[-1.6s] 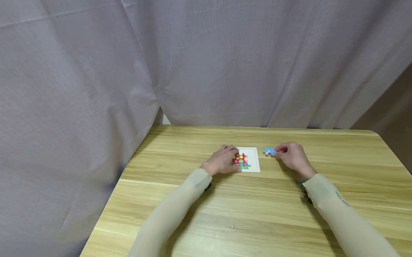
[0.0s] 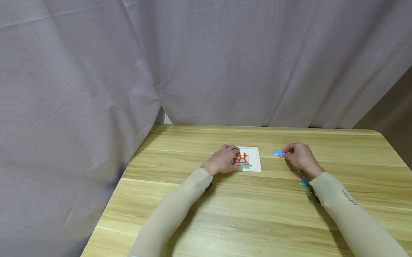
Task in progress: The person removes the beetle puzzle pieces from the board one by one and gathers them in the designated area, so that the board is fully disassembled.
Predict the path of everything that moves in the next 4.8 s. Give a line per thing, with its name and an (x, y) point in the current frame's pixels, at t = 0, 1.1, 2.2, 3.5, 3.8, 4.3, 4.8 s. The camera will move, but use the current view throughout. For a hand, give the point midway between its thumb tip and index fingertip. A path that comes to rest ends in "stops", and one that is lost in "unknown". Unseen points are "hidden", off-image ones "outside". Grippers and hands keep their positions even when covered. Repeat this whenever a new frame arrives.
red puzzle piece with yellow spots: (243, 158) (243, 158) (243, 158) (245, 157) (246, 156) (254, 156) (261, 159)
right hand: (289, 154) (276, 153) (254, 159) (254, 157) (256, 157) (262, 157) (271, 160)

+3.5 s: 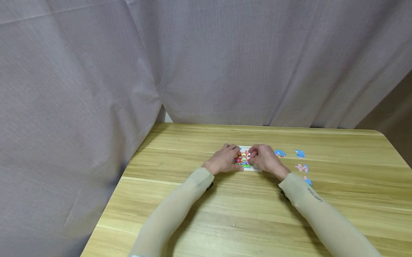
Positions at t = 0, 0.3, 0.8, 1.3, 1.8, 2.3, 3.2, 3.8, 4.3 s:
red puzzle piece with yellow spots: (246, 156) (247, 155) (255, 156) (263, 159) (271, 162) (279, 165) stops
right hand: (255, 157) (257, 156) (264, 157) (272, 160) (279, 163) (287, 165) (290, 166) (290, 166) (286, 162)

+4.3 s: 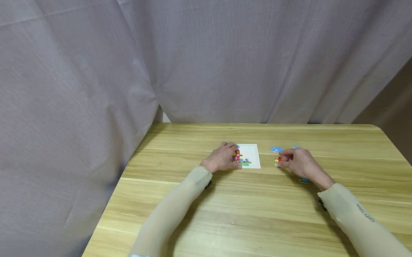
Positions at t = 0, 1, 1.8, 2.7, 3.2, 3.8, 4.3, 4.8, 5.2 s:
green edge puzzle piece: (245, 163) (245, 163) (244, 162) (245, 162) (244, 162) (250, 162) (260, 165) (271, 168) (279, 172)
right hand: (284, 159) (256, 160) (252, 163) (253, 163) (254, 163) (258, 164) (267, 166) (279, 169) (287, 173)

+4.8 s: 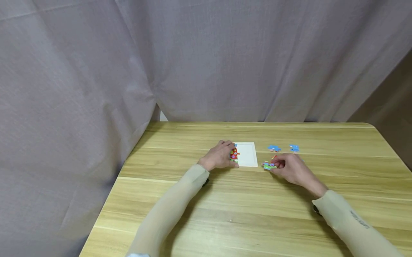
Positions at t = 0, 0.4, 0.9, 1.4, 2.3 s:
green edge puzzle piece: (268, 166) (277, 170) (280, 173) stops
right hand: (276, 167) (284, 171) (287, 174) (287, 175) (284, 168)

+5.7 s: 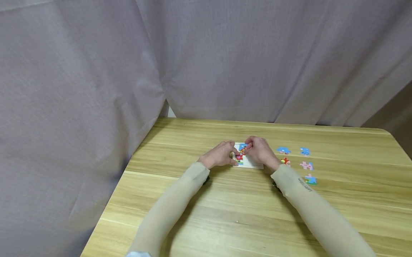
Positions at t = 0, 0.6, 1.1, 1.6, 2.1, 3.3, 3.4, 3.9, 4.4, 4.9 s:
blue and red corner puzzle piece: (243, 148) (256, 148) (266, 148) (268, 149) (269, 148) hidden hidden (268, 149) stops
right hand: (253, 147) (264, 147) (273, 148) (275, 148) (276, 149) (262, 149) (258, 151) (248, 154) stops

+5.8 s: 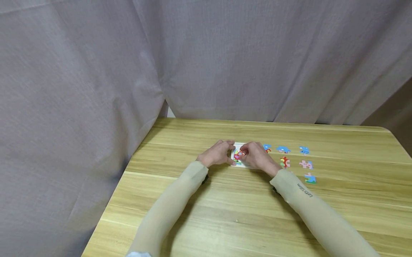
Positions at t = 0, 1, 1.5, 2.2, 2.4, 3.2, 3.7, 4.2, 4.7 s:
red multicolored puzzle piece: (239, 153) (247, 151) (257, 154) (268, 156) (269, 156) (269, 157) (269, 157) hidden hidden
right hand: (248, 154) (254, 152) (263, 155) (275, 159) (276, 159) (276, 160) (275, 161) (265, 158) (251, 158)

